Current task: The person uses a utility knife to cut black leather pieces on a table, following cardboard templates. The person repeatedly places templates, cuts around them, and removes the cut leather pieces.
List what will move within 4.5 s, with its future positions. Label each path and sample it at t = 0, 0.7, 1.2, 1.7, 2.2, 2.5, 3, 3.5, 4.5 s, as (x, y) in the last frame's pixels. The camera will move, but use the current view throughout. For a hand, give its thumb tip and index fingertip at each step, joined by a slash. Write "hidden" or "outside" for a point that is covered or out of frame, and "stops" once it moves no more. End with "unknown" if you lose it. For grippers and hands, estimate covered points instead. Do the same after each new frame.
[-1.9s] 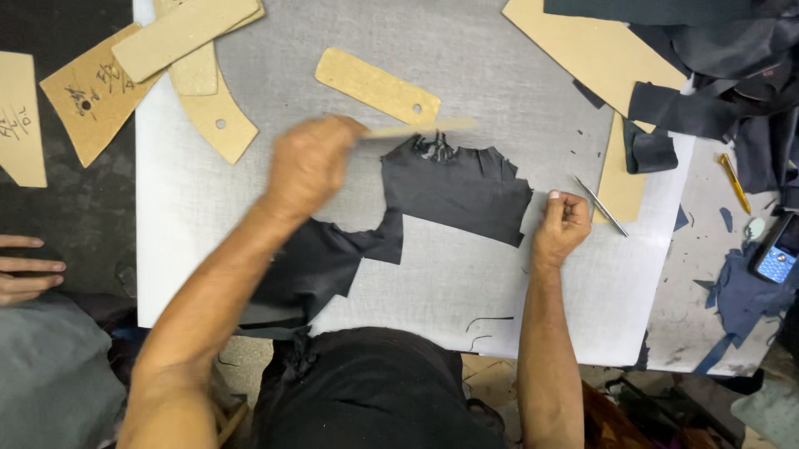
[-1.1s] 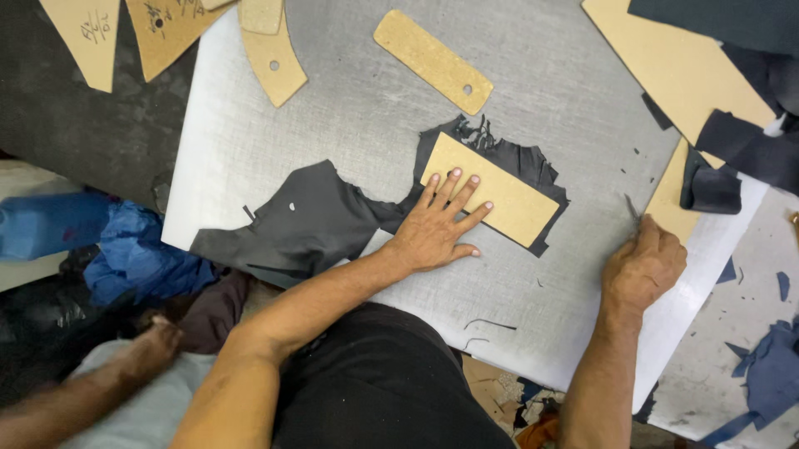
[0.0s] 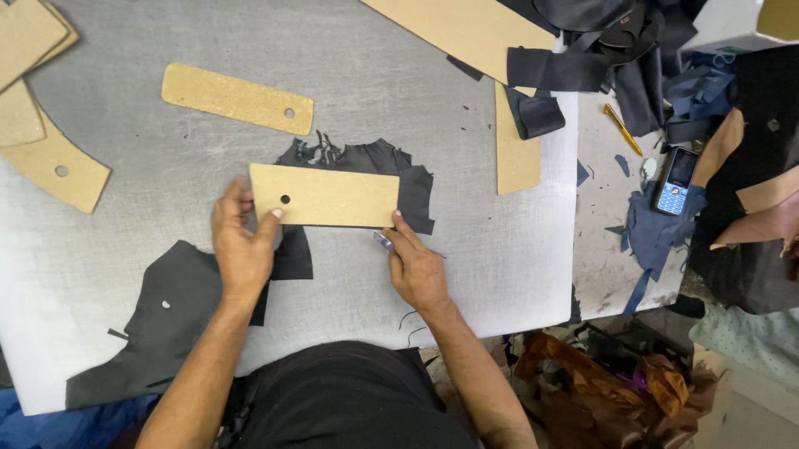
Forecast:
metal utility knife: (386, 242) (527, 180) (492, 216) (511, 208) (405, 218) (473, 232) (451, 184) (443, 188) (428, 197)
wide rectangular cardboard template: (325, 196) (152, 138) (176, 152) (164, 154) (174, 142) (178, 149) stops
short rectangular cardboard template: (516, 147) (506, 142) (452, 171) (461, 160) (346, 202) (350, 200) (345, 199) (344, 194) (348, 200)
left hand: (278, 212)/(251, 180) (107, 198)/(94, 185) (131, 202)/(117, 187) (109, 203)/(102, 187) (233, 219)/(175, 189) (380, 262)/(365, 207) (407, 285)/(395, 227) (378, 261)/(362, 215) (397, 227)/(416, 195)
right hand: (393, 251)/(388, 232) (496, 191)/(527, 181) (474, 234)/(489, 206) (491, 220)/(505, 187) (419, 234)/(412, 210) (470, 250)/(469, 227) (462, 203)/(453, 176) (334, 182)/(309, 161) (434, 219)/(435, 197)

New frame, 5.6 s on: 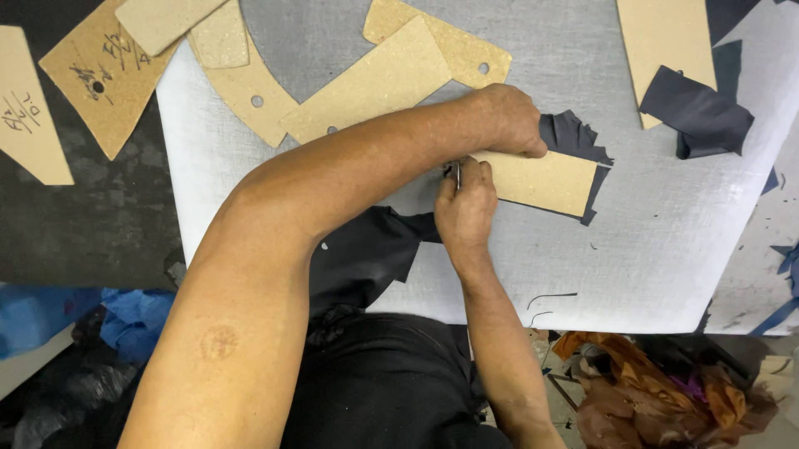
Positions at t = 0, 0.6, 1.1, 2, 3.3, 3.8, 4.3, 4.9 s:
metal utility knife: (457, 176) (531, 214) (588, 243) (651, 384) (679, 333) (547, 145) (600, 164) (571, 149)
dark green leather rectangle: (727, 69) (727, 69) (727, 69) (734, 133) (676, 313) (485, 154) (486, 164) (489, 166)
folded black leather strip: (695, 112) (695, 112) (695, 112) (732, 130) (674, 200) stops
left hand: (525, 154)/(509, 148) (491, 165)/(525, 162) (495, 154)/(539, 154) (695, 183)/(695, 182) (632, 297)/(697, 271) (454, 143)/(439, 121) (448, 159)/(424, 141) (435, 157)/(424, 158)
right hand: (454, 187)/(460, 165) (484, 214)/(467, 188) (587, 247)/(599, 221) (635, 363)/(642, 358) (697, 327)/(684, 311) (544, 162)/(559, 142) (575, 182)/(598, 164) (549, 184)/(582, 154)

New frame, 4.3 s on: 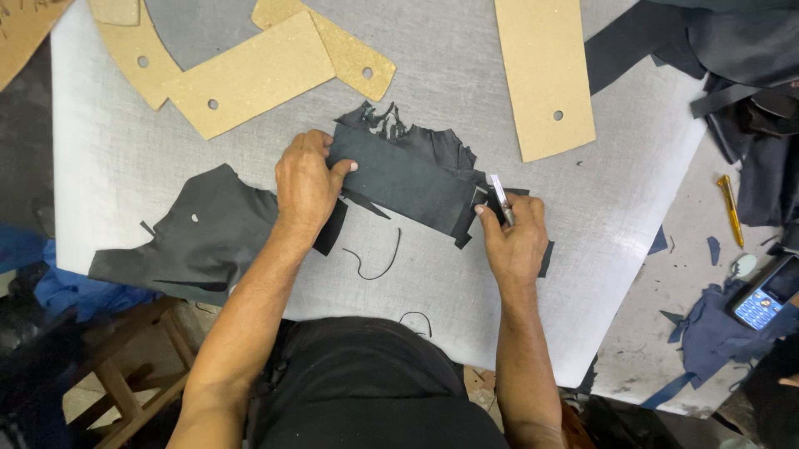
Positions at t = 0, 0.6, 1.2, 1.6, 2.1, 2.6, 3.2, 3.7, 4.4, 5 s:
metal utility knife: (501, 198) (477, 179) (573, 184) (574, 188) (599, 171) (524, 247) (654, 233) (417, 334) (250, 252) (573, 210)
wide rectangular cardboard template: (250, 75) (250, 75) (250, 75) (250, 75) (257, 61) (84, 8) outside stops
large black leather hide: (200, 234) (200, 234) (200, 234) (200, 234) (200, 234) (200, 234) (200, 234) (205, 233) (143, 282) (316, 147)
black leather rectangle: hidden hidden (553, 40) outside outside hidden hidden hidden hidden hidden
dark green leather rectangle: (402, 181) (405, 184) (562, 28) outside outside hidden hidden hidden hidden hidden
folded black leather strip: (539, 247) (539, 247) (539, 247) (539, 247) (539, 247) (501, 228) (601, 209) (645, 191) (700, 168) (700, 168)
ragged black leather offcut: (409, 135) (409, 135) (409, 135) (409, 135) (409, 135) (409, 135) (444, 158) hidden hidden hidden
left hand: (354, 165)/(330, 143) (342, 162)/(330, 160) outside unknown
right hand: (475, 211)/(500, 198) (452, 209)/(487, 186) (580, 178)/(590, 179) (580, 184)/(588, 185) (590, 174)/(596, 173) (501, 265)/(514, 261) (604, 214)/(608, 214) (425, 326)/(437, 323) (245, 262)/(264, 252) (537, 197)/(538, 224)

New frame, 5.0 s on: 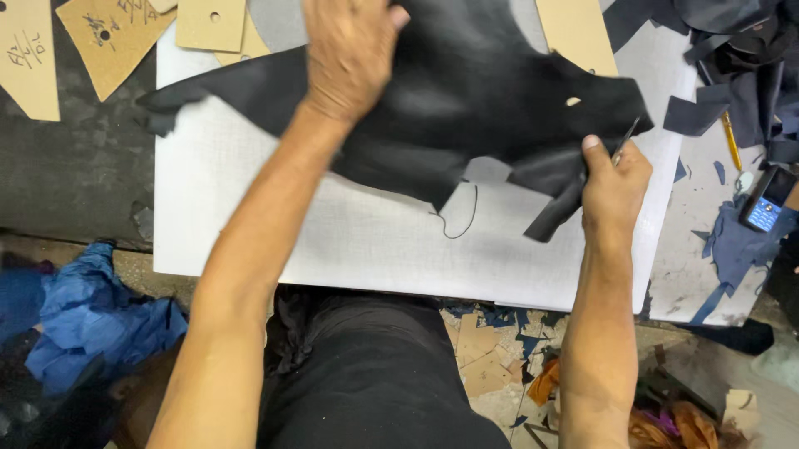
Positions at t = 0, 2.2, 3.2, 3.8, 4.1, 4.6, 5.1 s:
metal utility knife: (624, 142) (762, 138) (573, 240) (581, 232) (575, 114) (446, 161) (458, 163)
five-sided cardboard template: (25, 52) (25, 52) (25, 52) (25, 52) (25, 52) (25, 52) outside
large black leather hide: (437, 100) (497, 92) (487, 171) stops
left hand: (397, 14)/outside (229, 59)/(213, 60) (494, 196)/(490, 147) (537, 216)/(549, 165) (464, 150)/(460, 99) (286, 16)/outside (110, 10)/outside
right hand: (590, 140)/(594, 162) (720, 138)/(721, 129) (557, 238)/(558, 245) (567, 227)/(572, 225) (565, 122)/(574, 109) (448, 162)/(452, 155) (459, 165)/(465, 160)

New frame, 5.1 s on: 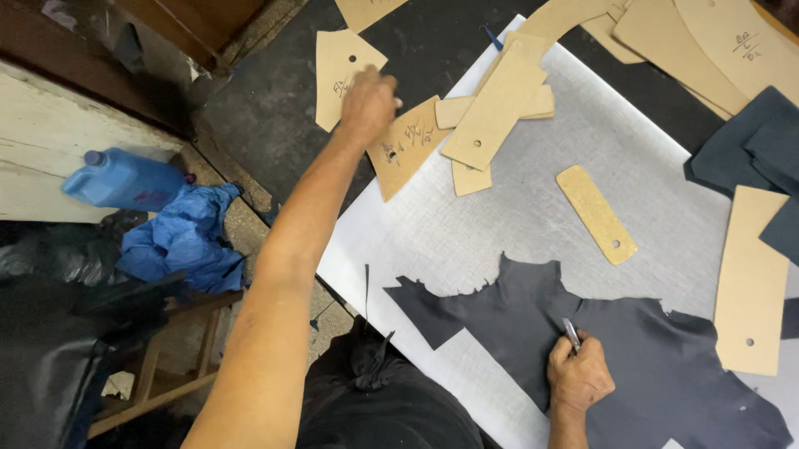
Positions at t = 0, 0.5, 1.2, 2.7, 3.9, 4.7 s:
metal utility knife: (571, 334) (618, 410) outside outside (537, 426) (512, 412)
five-sided cardboard template: (342, 75) (312, 107) (464, 317) outside (513, 338) (510, 337)
left hand: (410, 97)/(398, 67) (309, 103)/(309, 83) (432, 325)/(441, 319) (522, 342)/(551, 298) (466, 341)/(476, 327) (465, 337)/(476, 324)
right hand: (571, 337)/(579, 337) (597, 395)/(594, 392) outside outside (538, 413)/(552, 404) (527, 409)/(534, 398)

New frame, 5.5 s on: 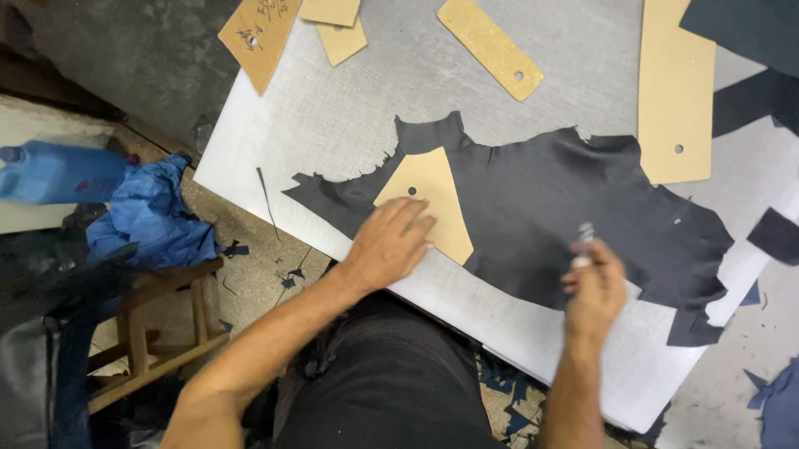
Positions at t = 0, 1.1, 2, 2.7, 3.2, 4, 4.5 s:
metal utility knife: (583, 246) hidden hidden (461, 170) (485, 280) (405, 243) (489, 297)
five-sided cardboard template: (428, 200) (446, 224) (435, 210) (432, 205) (431, 206) (446, 221) (444, 224)
left hand: (432, 244)/(432, 215) (468, 246)/(458, 201) (463, 249)/(445, 185) (451, 243)/(438, 168) (448, 249)/(438, 178) (430, 198)/(453, 203) (419, 193)/(456, 209)
right hand: (586, 259)/(593, 237) (417, 195)/(396, 189) (487, 165)/(453, 151) (467, 185)/(465, 163) (489, 302)/(492, 280) (417, 265)/(411, 241) (508, 315)/(496, 289)

